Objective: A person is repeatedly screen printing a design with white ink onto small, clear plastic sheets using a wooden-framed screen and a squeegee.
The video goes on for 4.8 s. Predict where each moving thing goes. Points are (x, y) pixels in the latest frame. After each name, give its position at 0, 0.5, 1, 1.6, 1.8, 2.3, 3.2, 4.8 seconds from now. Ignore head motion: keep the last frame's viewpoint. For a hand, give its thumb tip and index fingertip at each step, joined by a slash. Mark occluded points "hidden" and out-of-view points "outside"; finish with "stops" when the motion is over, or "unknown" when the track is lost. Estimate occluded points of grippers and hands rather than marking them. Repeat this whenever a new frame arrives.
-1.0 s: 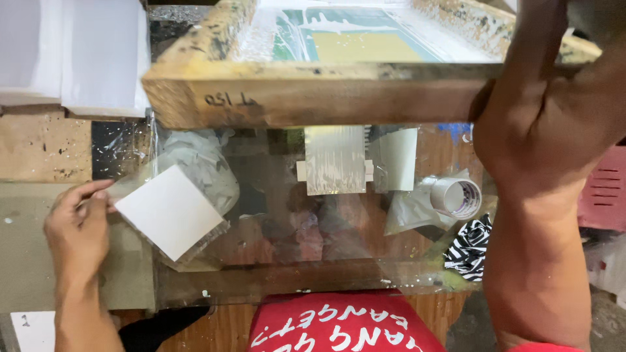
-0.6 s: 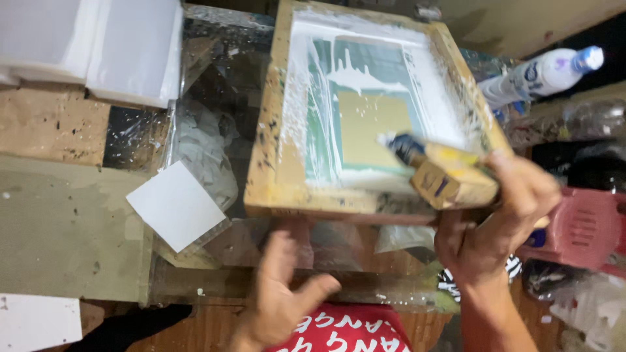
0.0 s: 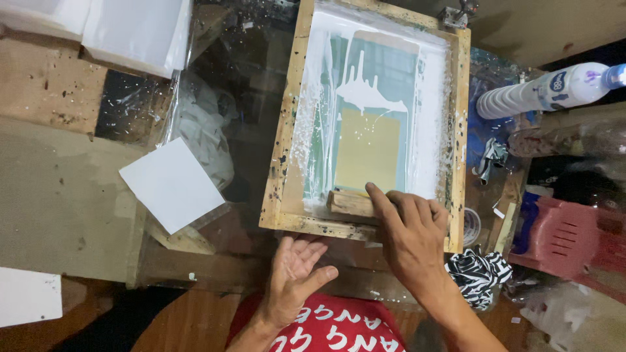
wooden squeegee: (367, 206) (380, 76) (383, 85) (357, 204) (355, 195) (353, 174) (363, 134) hidden
left hand: (334, 275)/(313, 250) (330, 265)/(304, 256) (326, 255)/(305, 251) (322, 253)/(304, 252) (316, 243)/(307, 240) (315, 235)/(310, 231) (316, 233)/(313, 232) (345, 230)/(337, 217)
right hand: (392, 218)/(374, 189) (389, 101)/(381, 62) (394, 106)/(388, 75) (376, 213)/(359, 184) (367, 208)/(359, 181) (355, 196)/(349, 167) (365, 159)/(364, 116) unknown

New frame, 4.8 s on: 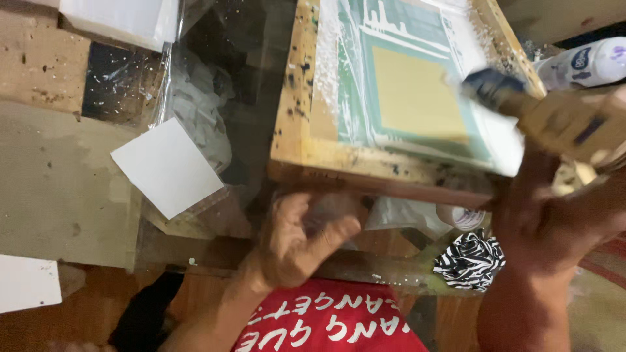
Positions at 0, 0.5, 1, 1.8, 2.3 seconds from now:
wooden-framed printing screen: hidden outside (450, 9) (457, 19) (457, 21)
left hand: (352, 224)/(342, 209) (338, 94)/(344, 81) (349, 92)/(345, 69) (351, 91)/(350, 73) (351, 98)/(349, 80)

